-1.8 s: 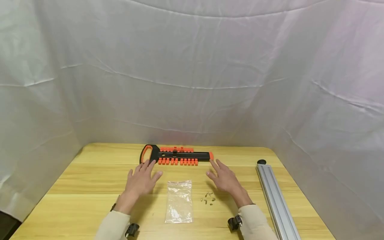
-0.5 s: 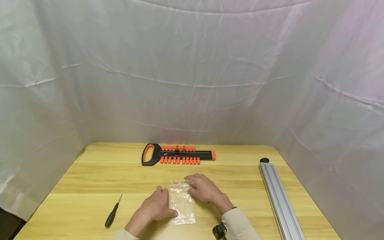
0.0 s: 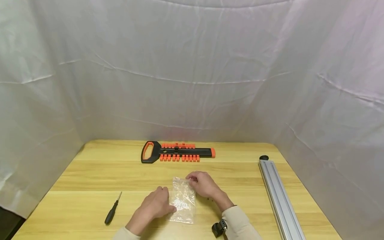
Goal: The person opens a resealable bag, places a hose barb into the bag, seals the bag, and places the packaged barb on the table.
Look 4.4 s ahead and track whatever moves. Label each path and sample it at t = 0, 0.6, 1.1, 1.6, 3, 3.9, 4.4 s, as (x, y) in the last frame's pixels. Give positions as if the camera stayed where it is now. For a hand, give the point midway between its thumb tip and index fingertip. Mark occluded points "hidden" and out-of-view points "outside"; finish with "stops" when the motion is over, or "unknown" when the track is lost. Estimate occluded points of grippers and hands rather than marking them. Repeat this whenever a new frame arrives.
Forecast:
clear resealable plastic bag: (183, 200) (184, 197) (178, 192) (180, 192) (182, 195) (183, 197) (185, 191)
left hand: (172, 205) (173, 200) (169, 188) (175, 179) (188, 192) (188, 192) (182, 187)

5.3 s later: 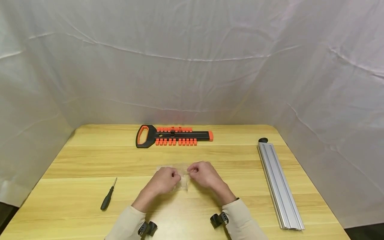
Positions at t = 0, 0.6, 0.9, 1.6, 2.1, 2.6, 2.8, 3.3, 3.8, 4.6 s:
small metal hose barb: hidden hidden hidden hidden hidden hidden hidden (204, 175) (204, 177) (187, 178)
left hand: (177, 179) (185, 171) (190, 178) stops
right hand: (190, 172) (192, 173) (191, 174) (192, 173) (194, 170) (203, 170) (206, 173) (206, 176) (205, 175) (189, 177)

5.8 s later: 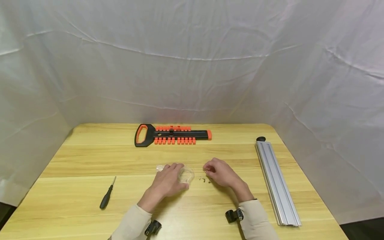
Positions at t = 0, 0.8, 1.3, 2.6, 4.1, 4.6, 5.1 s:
small metal hose barb: hidden (206, 174) (194, 176) hidden hidden hidden hidden
small metal hose barb: hidden hidden hidden hidden (207, 173) (207, 173) (195, 174)
right hand: (206, 171) (207, 174) (196, 173) (200, 172) (209, 174) (208, 173) (196, 173)

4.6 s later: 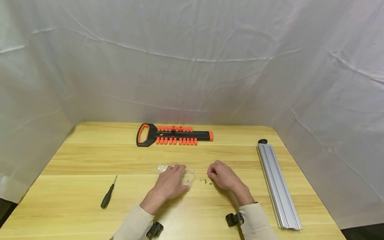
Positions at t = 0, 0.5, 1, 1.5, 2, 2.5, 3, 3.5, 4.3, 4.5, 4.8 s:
small metal hose barb: (208, 174) (196, 175) (190, 178) hidden hidden hidden hidden hidden hidden hidden hidden
small metal hose barb: hidden hidden hidden hidden hidden (205, 180) (205, 179) (205, 179) (201, 174) (197, 175) (192, 177)
right hand: (209, 174) (198, 174) (192, 176) (195, 175) (203, 175) (206, 178) (207, 178) (207, 178) (202, 174) (198, 174) (194, 175)

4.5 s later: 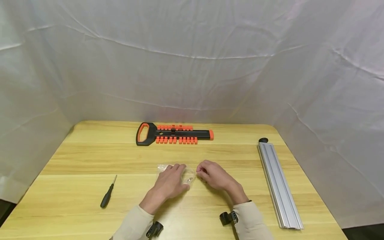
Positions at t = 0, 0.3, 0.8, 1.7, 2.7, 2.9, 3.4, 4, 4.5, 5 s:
small metal hose barb: (197, 174) (192, 176) (190, 178) hidden hidden hidden hidden hidden hidden hidden
small metal hose barb: hidden hidden hidden (202, 178) (201, 178) (200, 178) (193, 177) (189, 178) hidden hidden
right hand: (198, 173) (194, 175) (190, 176) (204, 177) (202, 179) (202, 177) (195, 177) (190, 177) (195, 176) (204, 175)

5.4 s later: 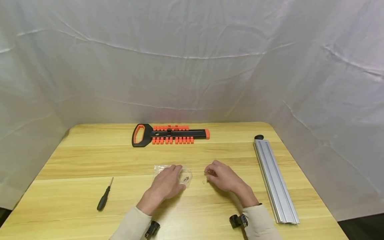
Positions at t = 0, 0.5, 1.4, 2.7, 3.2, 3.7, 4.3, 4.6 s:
small metal hose barb: hidden (210, 178) (208, 177) (186, 178) hidden hidden hidden hidden
right hand: (207, 175) (211, 176) (209, 178) (188, 177) (191, 174) (199, 174) (210, 173) (215, 174)

